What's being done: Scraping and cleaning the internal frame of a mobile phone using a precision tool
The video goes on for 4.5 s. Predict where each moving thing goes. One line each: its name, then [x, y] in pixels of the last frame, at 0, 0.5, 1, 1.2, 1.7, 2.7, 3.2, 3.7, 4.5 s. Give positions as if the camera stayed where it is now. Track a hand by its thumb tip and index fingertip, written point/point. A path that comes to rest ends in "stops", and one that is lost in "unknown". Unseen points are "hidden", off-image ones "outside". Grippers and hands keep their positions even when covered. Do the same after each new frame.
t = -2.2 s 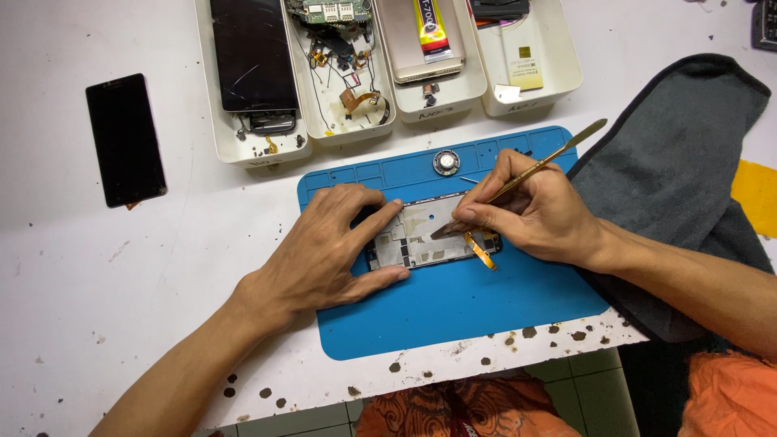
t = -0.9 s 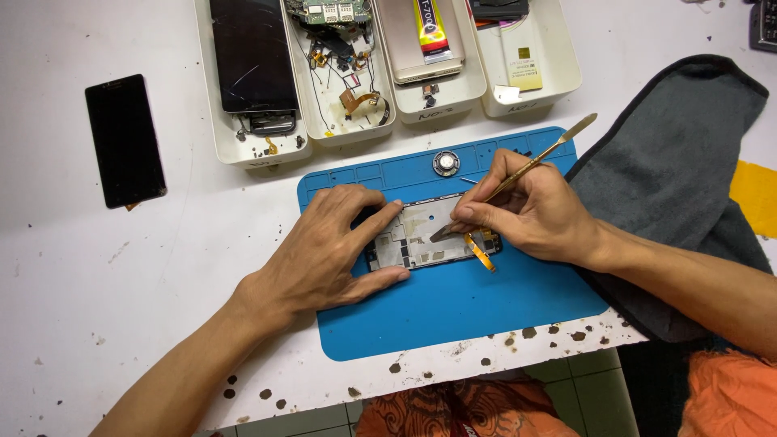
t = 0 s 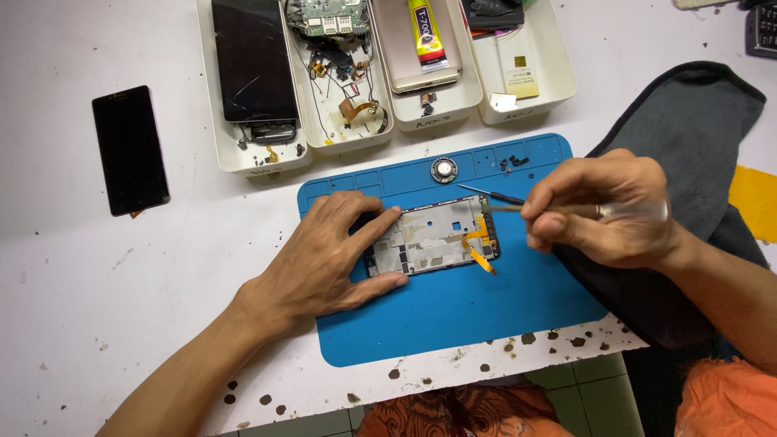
gold metal scraping tool: [575, 210] [540, 195] [519, 180] [516, 182] [517, 182] [514, 184] [514, 185] [514, 185] [540, 159]
right hand: [533, 231]/[526, 213] [485, 231]/[480, 219] [479, 208]/[468, 209] [477, 211]/[466, 206] [478, 213]/[480, 199] [471, 216]/[477, 203] [472, 216]/[476, 202] [471, 217]/[477, 203] [510, 184]/[498, 172]

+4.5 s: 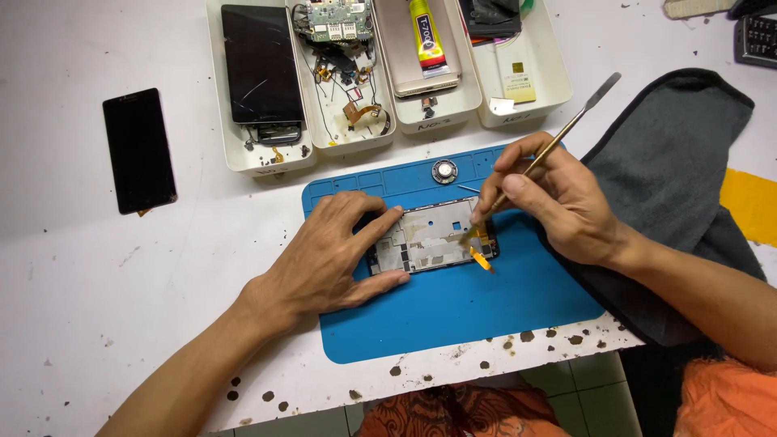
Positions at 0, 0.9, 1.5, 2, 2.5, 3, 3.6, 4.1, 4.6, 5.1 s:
gold metal scraping tool: [538, 160] [562, 211] [528, 236] [539, 229] [533, 227] [533, 224] [533, 214] [532, 229] stops
right hand: [509, 185]/[498, 173] [634, 193]/[479, 195] [475, 231]/[456, 217] [478, 235]/[473, 237] [479, 238]/[472, 237] [476, 236]/[471, 236] [478, 228]/[472, 213] [474, 240]/[471, 236] stops

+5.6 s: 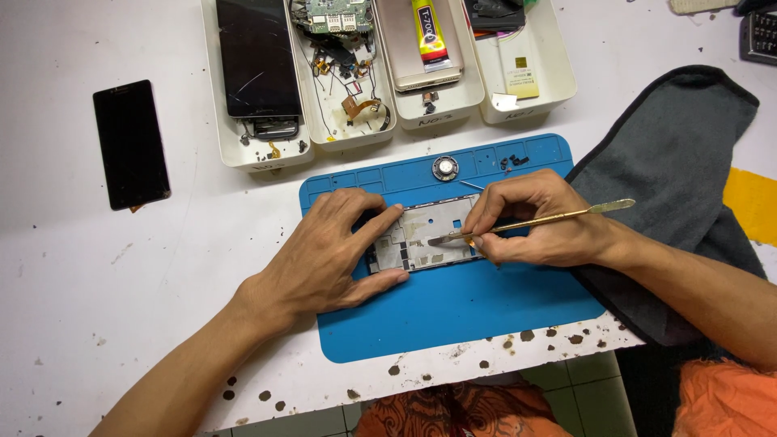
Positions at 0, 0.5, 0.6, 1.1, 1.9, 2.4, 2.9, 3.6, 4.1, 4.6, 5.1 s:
gold metal scraping tool: [532, 223] [532, 225] [532, 226] [549, 195] [538, 211] [534, 215] [532, 211] [531, 215] stops
right hand: [474, 237]/[476, 234] [474, 241]/[476, 238] [475, 239]/[475, 238] [487, 209]/[484, 196] [463, 230]/[470, 214] [463, 233]/[473, 224] [464, 235]/[473, 223] [463, 235]/[471, 223] stops

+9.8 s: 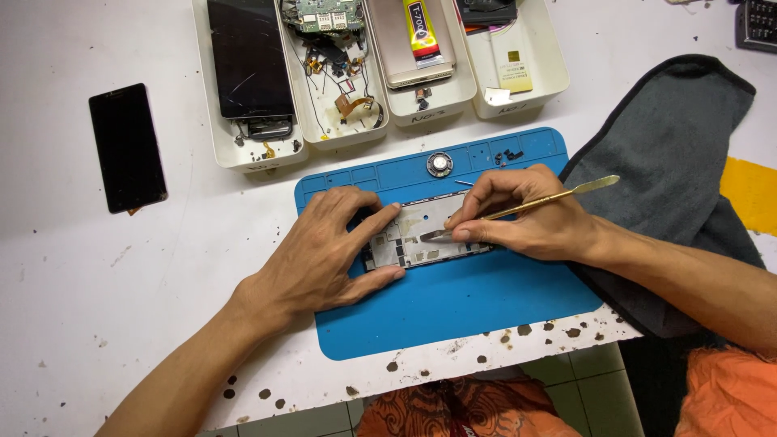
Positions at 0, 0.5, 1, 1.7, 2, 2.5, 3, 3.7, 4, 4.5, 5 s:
gold metal scraping tool: [520, 209] [520, 209] [516, 210] [514, 210] [528, 198] [525, 203] [524, 202] [523, 204] [524, 203] [522, 202] [538, 179]
left hand: [400, 268]/[397, 210] [400, 267]/[397, 209] [400, 268]/[397, 210] [400, 267]/[397, 209] [402, 269]/[410, 215] [404, 270]/[413, 229] [404, 271]/[413, 229] [404, 272]/[413, 230] [404, 272]/[413, 230] [405, 272]/[412, 230] [403, 270]/[422, 234]
right hand: [453, 235]/[461, 222] [452, 235]/[460, 222] [447, 235]/[455, 221] [447, 235]/[451, 223] [456, 217]/[459, 204] [457, 229]/[457, 217] [457, 227]/[457, 217] [457, 229]/[458, 219] [454, 229]/[456, 219] [454, 228]/[458, 221] [470, 194]/[472, 182]

